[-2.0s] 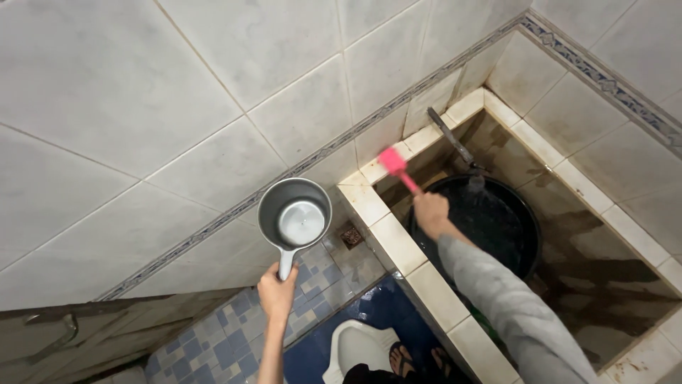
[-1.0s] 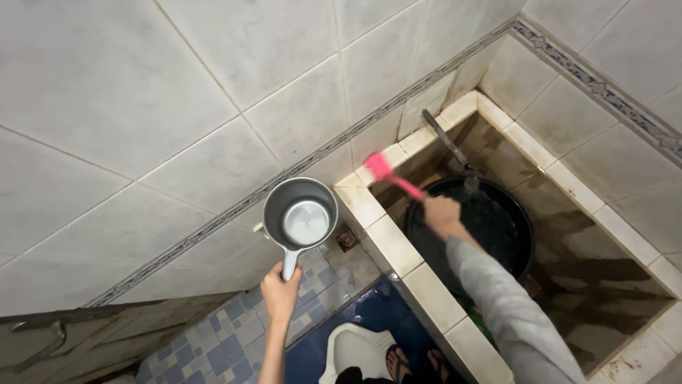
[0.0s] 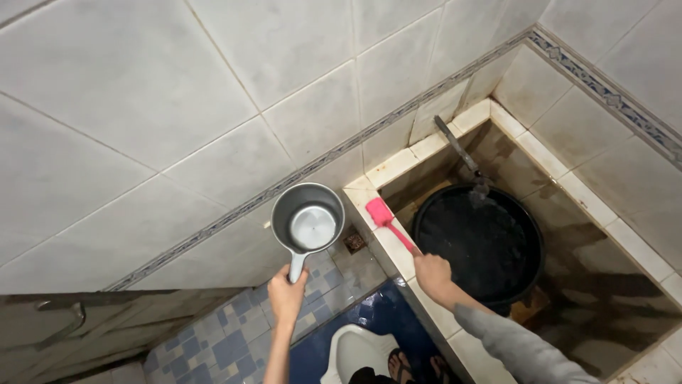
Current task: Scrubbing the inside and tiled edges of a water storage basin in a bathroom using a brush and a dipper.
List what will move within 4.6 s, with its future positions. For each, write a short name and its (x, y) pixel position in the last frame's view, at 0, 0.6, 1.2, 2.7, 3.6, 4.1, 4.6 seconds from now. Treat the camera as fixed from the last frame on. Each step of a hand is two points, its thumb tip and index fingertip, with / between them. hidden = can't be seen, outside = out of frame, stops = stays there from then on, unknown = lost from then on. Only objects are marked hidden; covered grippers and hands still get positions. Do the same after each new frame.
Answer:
gray plastic water dipper: (308, 221) (298, 226) (281, 228) (315, 200) (349, 193) (362, 222) (357, 218)
pink long-handled scrub brush: (390, 225) (367, 227) (363, 213) (381, 207) (424, 184) (420, 215) (446, 291)
left hand: (305, 268)/(299, 272) (297, 273)/(291, 276) (282, 275)/(274, 278) (303, 244)/(295, 241) (319, 230)/(314, 225) (323, 251)/(321, 242) (320, 249)/(315, 244)
right hand: (419, 257)/(415, 248) (398, 255)/(394, 248) (391, 242)/(389, 237) (397, 243)/(399, 234) (422, 223)/(425, 216) (405, 265)/(415, 254) (414, 335)/(423, 327)

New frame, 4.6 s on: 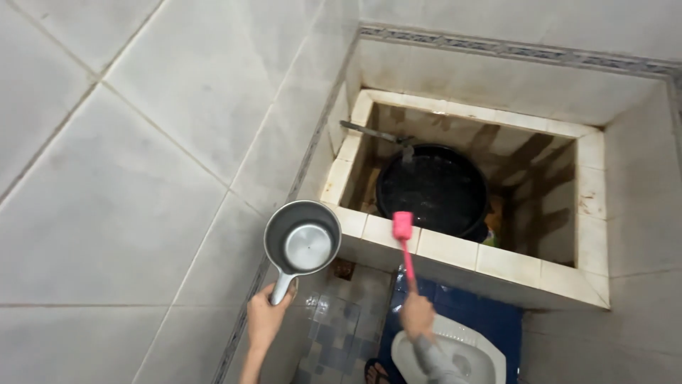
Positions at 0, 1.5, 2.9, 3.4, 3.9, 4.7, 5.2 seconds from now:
gray plastic water dipper: (303, 241) (445, 252) (521, 271) (422, 241) (373, 227) (322, 220) (323, 215)
pink long-handled scrub brush: (405, 246) (524, 318) (527, 314) (583, 330) (447, 283) (405, 270) (456, 273)
left hand: (294, 291)/(286, 291) (439, 301)/(421, 292) (513, 319)/(494, 317) (420, 282)/(404, 283) (367, 266)/(353, 267) (318, 256)/(307, 261) (317, 252)/(307, 257)
right hand: (412, 299)/(413, 287) (547, 378)/(545, 374) (549, 367)/(545, 366) (578, 377)/(582, 379) (471, 339)/(471, 339) (427, 320)/(428, 322) (450, 322)/(451, 324)

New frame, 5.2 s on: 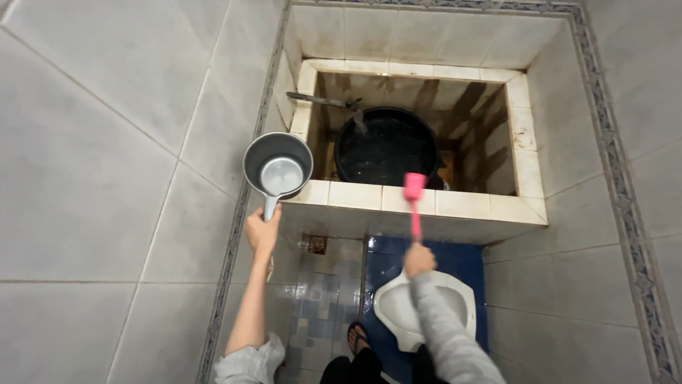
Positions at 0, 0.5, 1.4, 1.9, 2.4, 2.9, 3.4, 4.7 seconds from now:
gray plastic water dipper: (278, 169) (288, 172) (353, 173) (401, 183) (453, 188) (480, 203) (487, 198) (478, 199)
pink long-handled scrub brush: (413, 205) (384, 205) (454, 219) (444, 226) (551, 230) (558, 192) (565, 199) (573, 230)
left hand: (279, 204)/(270, 211) (288, 209)/(279, 215) (350, 208)/(339, 211) (402, 218)/(388, 221) (453, 223)/(436, 223) (476, 231)/(462, 229) (484, 223)/(471, 224) (476, 229)/(461, 223)
right hand: (414, 248)/(415, 251) (404, 247)/(407, 252) (469, 266)/(470, 265) (469, 276)/(470, 259) (561, 274)/(560, 278) (574, 229)/(573, 237) (584, 243)/(582, 240) (594, 289)/(597, 277)

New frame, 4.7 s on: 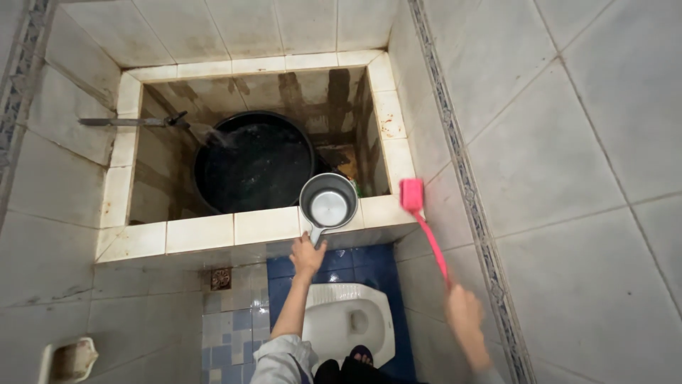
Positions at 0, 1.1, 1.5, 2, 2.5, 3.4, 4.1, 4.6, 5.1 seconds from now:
gray plastic water dipper: (328, 204) (333, 197) (333, 197) (321, 178) (197, 189) outside outside outside (78, 204)
pink long-handled scrub brush: (421, 221) (424, 194) (422, 201) (412, 200) (373, 219) (227, 225) (164, 236) (273, 224) (258, 234)
left hand: (325, 240)/(312, 235) (377, 374)/(375, 344) (329, 241)/(300, 221) (322, 211)/(314, 216) (211, 242)/(203, 245) (38, 265)/(34, 277) (14, 254)/(10, 264) (35, 264)/(33, 264) (105, 252)/(102, 255)
right hand: (446, 284)/(451, 268) (451, 232)/(450, 224) (446, 249)/(448, 249) (437, 244)/(437, 232) (385, 267)/(388, 266) (243, 272)/(247, 274) (181, 277)/(190, 276) (289, 273)/(296, 273) (281, 283)/(286, 267)

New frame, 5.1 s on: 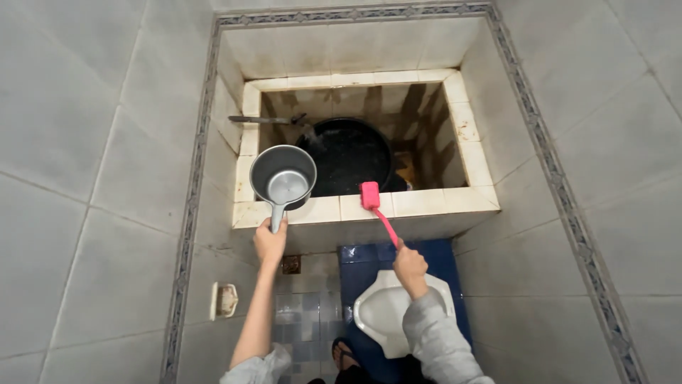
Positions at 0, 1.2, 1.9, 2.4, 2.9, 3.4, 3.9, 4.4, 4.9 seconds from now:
gray plastic water dipper: (283, 179) (406, 191) (411, 186) (407, 136) (412, 88) (405, 56) (408, 37) (433, 13) outside
pink long-handled scrub brush: (379, 213) (498, 213) (518, 220) (507, 178) (501, 125) (490, 69) (494, 80) (494, 124) (489, 69)
left hand: (285, 218)/(278, 221) (394, 229)/(379, 233) (397, 227)/(382, 232) (394, 181)/(380, 186) (397, 132)/(384, 137) (392, 103)/(381, 108) (394, 83)/(383, 87) (413, 55)/(402, 60) (436, 34)/(423, 41)
right hand: (401, 255)/(403, 243) (515, 259)/(515, 252) (541, 259)/(539, 263) (528, 210)/(528, 216) (517, 156)/(515, 167) (503, 97)/(502, 103) (509, 118)/(509, 120) (511, 164)/(514, 153) (501, 103)/(499, 112)

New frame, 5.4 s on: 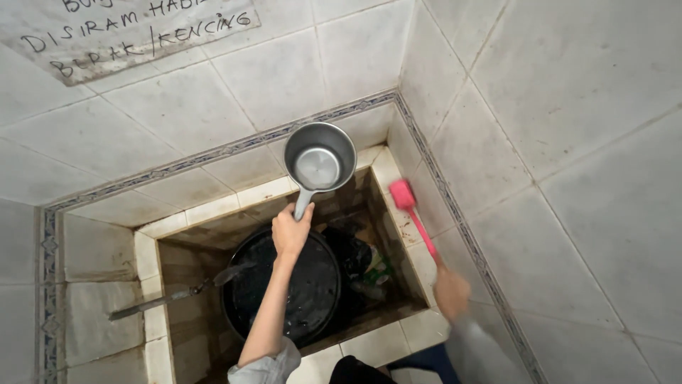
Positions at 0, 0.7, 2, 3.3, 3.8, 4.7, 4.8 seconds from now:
gray plastic water dipper: (320, 160) (323, 188) outside (256, 331) (262, 319) (293, 290) (298, 273)
pink long-handled scrub brush: (412, 214) (433, 260) (433, 375) (423, 271) (407, 231) (416, 228) (418, 237)
left hand: (311, 204)/(301, 208) (315, 233)/(305, 234) outside (261, 362)/(252, 363) (278, 333)/(278, 333) (294, 310)/(284, 318) (296, 296)/(286, 300)
right hand: (442, 275)/(439, 254) (467, 325)/(466, 305) outside (457, 299)/(464, 294) (448, 263)/(451, 255) (455, 275)/(462, 273) (456, 281)/(463, 278)

